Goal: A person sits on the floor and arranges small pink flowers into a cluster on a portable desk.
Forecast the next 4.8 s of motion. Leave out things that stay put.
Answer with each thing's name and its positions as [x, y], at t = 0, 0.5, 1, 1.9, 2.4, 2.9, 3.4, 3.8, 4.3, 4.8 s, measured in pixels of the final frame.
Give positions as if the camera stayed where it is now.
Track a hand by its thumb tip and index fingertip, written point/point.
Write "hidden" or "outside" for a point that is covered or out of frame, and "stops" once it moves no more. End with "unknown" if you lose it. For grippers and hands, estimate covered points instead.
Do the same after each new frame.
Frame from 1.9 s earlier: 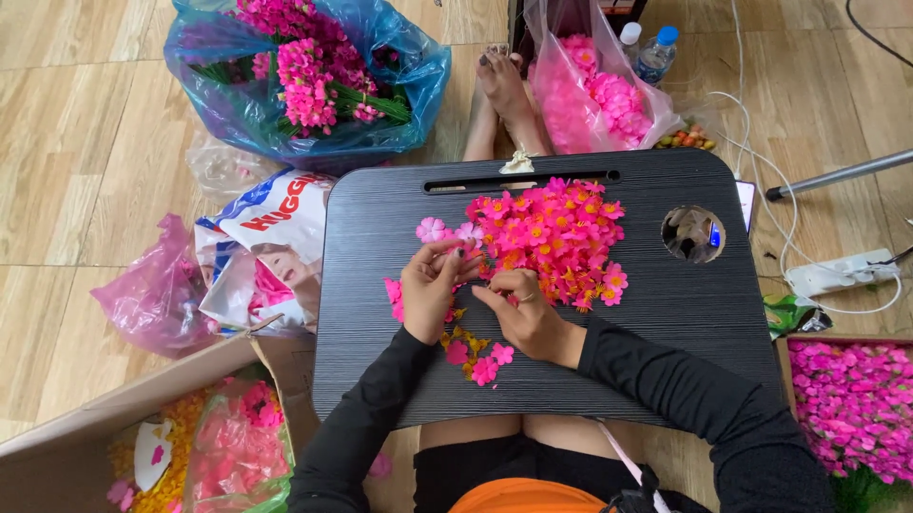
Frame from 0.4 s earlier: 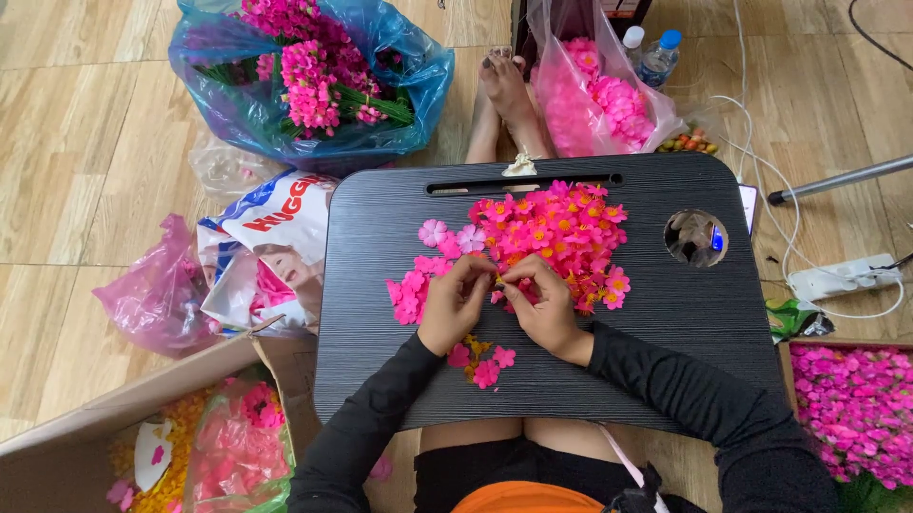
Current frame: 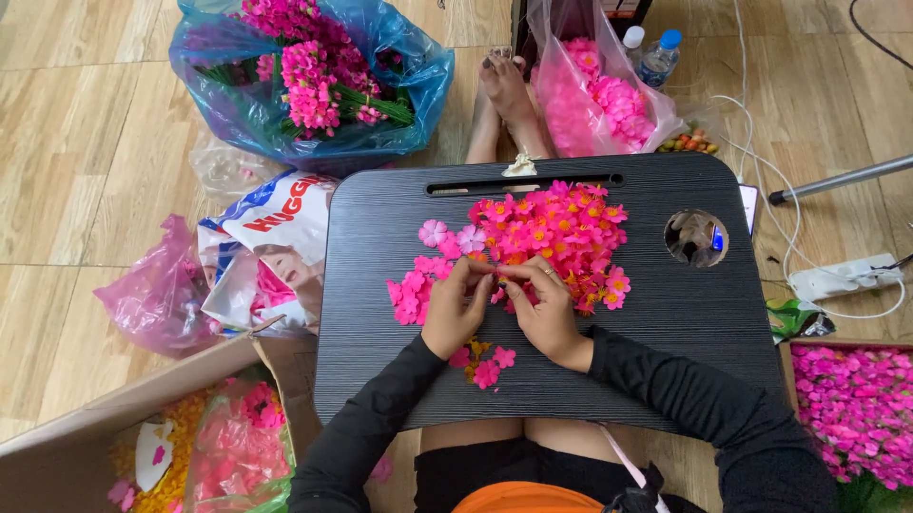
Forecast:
small pink artificial flower: [495, 272] [501, 282] [492, 293] [492, 296] [502, 278] hidden hidden hidden hidden hidden
pink fabric flower petal: [504, 356] [504, 356] [504, 356] [504, 356] [504, 356] [504, 356] [504, 356] [504, 356] [502, 348] [493, 337]
pink fabric flower petal: [485, 373] [485, 373] [485, 373] [485, 373] [485, 373] [485, 373] [485, 373] [485, 373] [486, 358] [487, 344]
yellow plastic flower center: hidden hidden [462, 314] [462, 314] [462, 314] [469, 315] [476, 316] [482, 316] hidden hidden
left hand: [488, 279]/[496, 271] [496, 286]/[498, 262] [544, 460]/[555, 458] [569, 490]/[559, 484] [526, 503]/[535, 492] [420, 316]/[424, 296] [443, 283]/[439, 278] [453, 286]/[444, 265] [510, 358]/[492, 312] [488, 345]/[494, 311]
right hand: [508, 279]/[498, 268] [507, 278]/[502, 273] [495, 297]/[497, 296] [500, 300]/[501, 300] [508, 274]/[505, 270] [464, 309]/[449, 312] [468, 315]/[456, 303] [500, 319]/[483, 312] [514, 336]/[502, 315] [516, 316]/[509, 311]

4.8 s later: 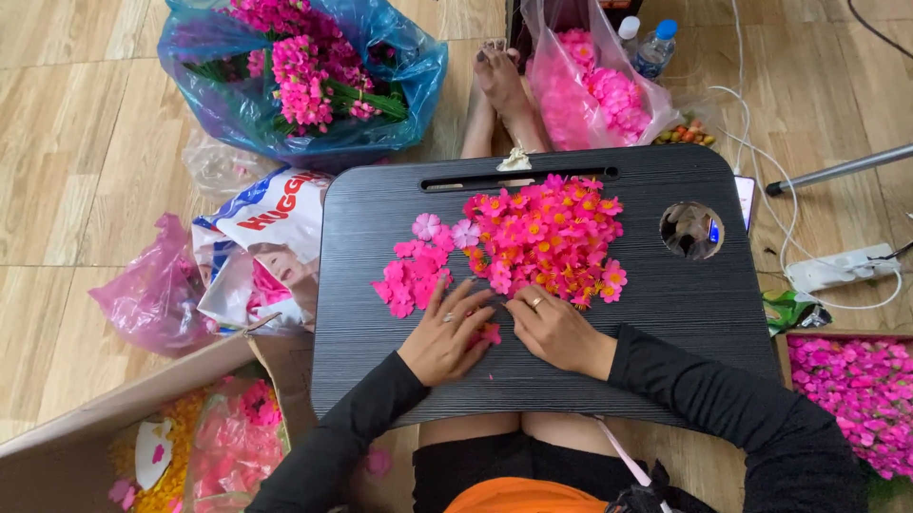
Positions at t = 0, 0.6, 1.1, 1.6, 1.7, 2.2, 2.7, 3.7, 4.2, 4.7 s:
pink fabric flower petal: [491, 332] [505, 322] [503, 317] [502, 298] [501, 294] [500, 277] [507, 276] [507, 278] stops
yellow plastic flower center: hidden [511, 302] [515, 303] [523, 291] [518, 295] [519, 293] stops
left hand: [486, 340]/[492, 306] [494, 337]/[500, 321] [506, 330]/[502, 325] [499, 311]/[502, 295] [475, 289]/[487, 287] [491, 278]/[497, 263] [497, 278]/[498, 270] [502, 280]/[500, 275] [502, 281]/[499, 278] [507, 285]/[502, 285]
right hand: [514, 311]/[508, 306] [520, 308]/[513, 306] [520, 302]/[517, 302] [528, 290]/[527, 288] [523, 294]/[521, 294] [518, 297]/[518, 288] [528, 285]/[520, 275] [520, 285]/[512, 276] [519, 284]/[511, 277] [523, 286]/[518, 280]

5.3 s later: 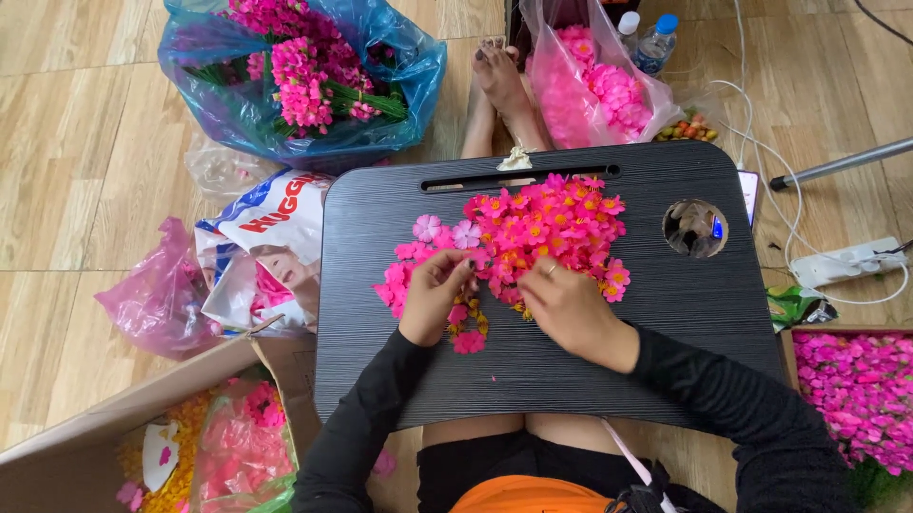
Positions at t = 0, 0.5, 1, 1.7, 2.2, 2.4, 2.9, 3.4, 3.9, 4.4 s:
yellow plastic flower center: [525, 313] [524, 316] [511, 282] [513, 290] [510, 280] [508, 281] [506, 283] hidden hidden hidden
left hand: [468, 263]/[475, 259] [483, 277]/[488, 269] [498, 283]/[503, 275] [501, 288]/[508, 288] [492, 276]/[498, 272] [492, 279]/[497, 272] [496, 284]/[501, 277] [475, 271]/[477, 252] [483, 270]/[487, 260] [493, 277]/[500, 265]
right hand: [524, 289]/[519, 287] [528, 322]/[531, 321] [515, 296]/[513, 290] [518, 294]/[516, 293] [520, 279]/[520, 277] [521, 277]/[513, 252] [511, 283]/[508, 278] [515, 309]/[520, 310] [508, 343]/[504, 341] [507, 297]/[507, 282]

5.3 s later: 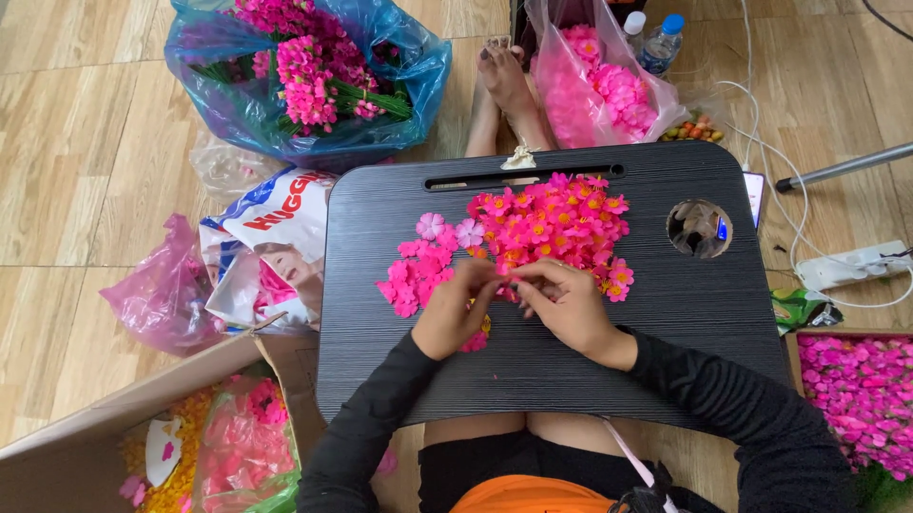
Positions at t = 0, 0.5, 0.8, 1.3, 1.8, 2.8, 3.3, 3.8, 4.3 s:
pink fabric flower petal: [474, 341] [471, 335] [479, 338] [475, 293] [471, 249] [496, 272] [492, 266] [495, 270] [498, 282]
left hand: [495, 286]/[500, 268] [463, 358]/[476, 323] [484, 346]/[473, 321] [456, 307]/[461, 298] [476, 249]/[480, 244] [495, 268]/[496, 261] [493, 270]/[499, 261] [499, 276]/[502, 271] [496, 285]/[501, 284]
right hand: [516, 282]/[509, 271] [500, 322]/[486, 311] [492, 330]/[476, 308] [510, 317]/[492, 310] [511, 314]/[489, 309] [515, 278]/[507, 266] [516, 281]/[511, 271] [511, 278]/[510, 270] [508, 286]/[507, 282]

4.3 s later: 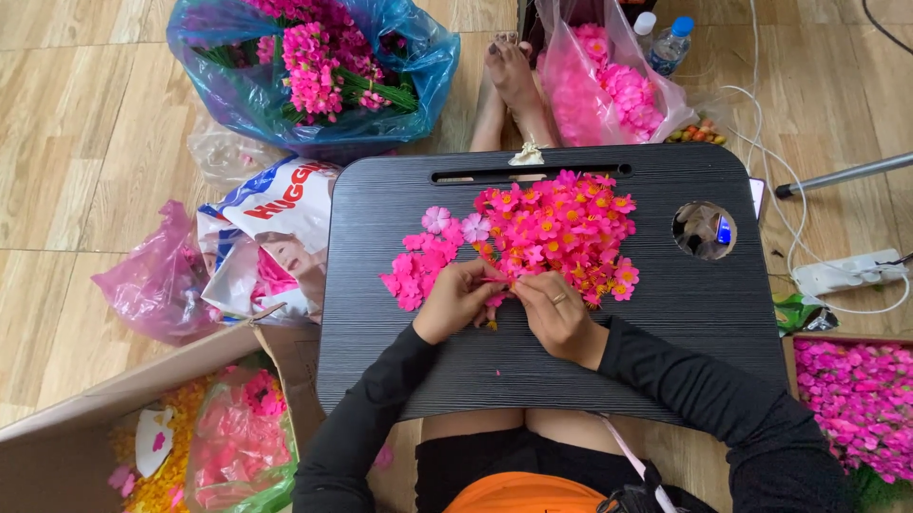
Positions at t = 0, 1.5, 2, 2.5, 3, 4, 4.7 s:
yellow plastic flower center: [492, 325] hidden hidden [519, 289] [515, 291] [518, 294] [527, 283]
left hand: [499, 285]/[504, 285] [485, 268]/[475, 299] [487, 273]/[487, 272] [494, 273]/[485, 298] [497, 289]/[499, 289] [512, 301]/[508, 304] [509, 295]/[509, 291]
right hand: [512, 287]/[511, 283] [502, 353]/[483, 352] [510, 308]/[508, 301] [521, 290]/[517, 278] [515, 293]/[513, 284] [523, 293]/[523, 291] [529, 282]/[532, 285]

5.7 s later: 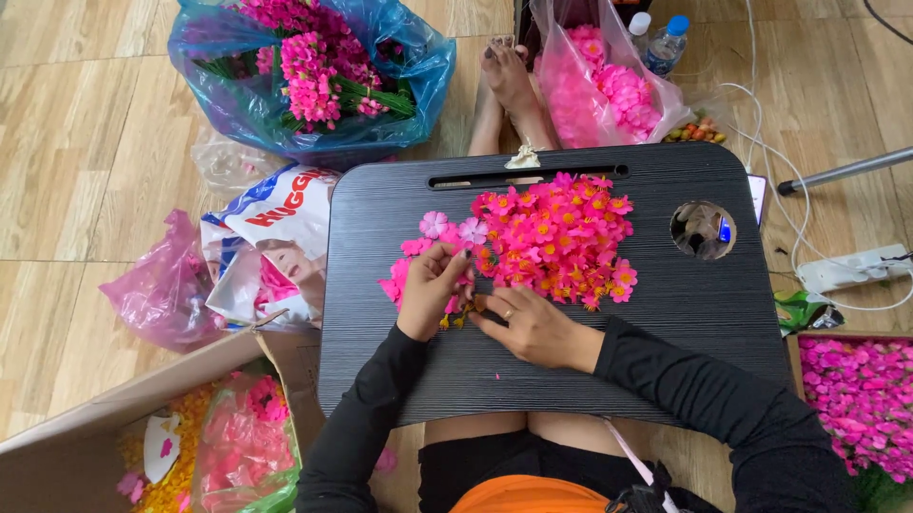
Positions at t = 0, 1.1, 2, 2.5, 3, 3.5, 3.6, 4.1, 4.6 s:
yellow plastic flower center: [472, 308] [504, 295] [508, 291] [508, 283] hidden hidden hidden hidden hidden
left hand: [463, 254]/[469, 260] [490, 271]/[499, 263] [500, 288]/[515, 280] [495, 285]/[504, 274] [499, 273]/[507, 265] [496, 280]/[502, 270] [497, 280]/[503, 272] [489, 292]/[511, 290] [474, 266]/[478, 266]
right hand: [489, 322]/[472, 314] [506, 298]/[504, 286] [512, 293]/[507, 288] [514, 285]/[506, 275] [514, 275]/[510, 267] [512, 278]/[509, 272] [514, 279]/[513, 275] [515, 294]/[515, 296] [516, 267]/[516, 270]

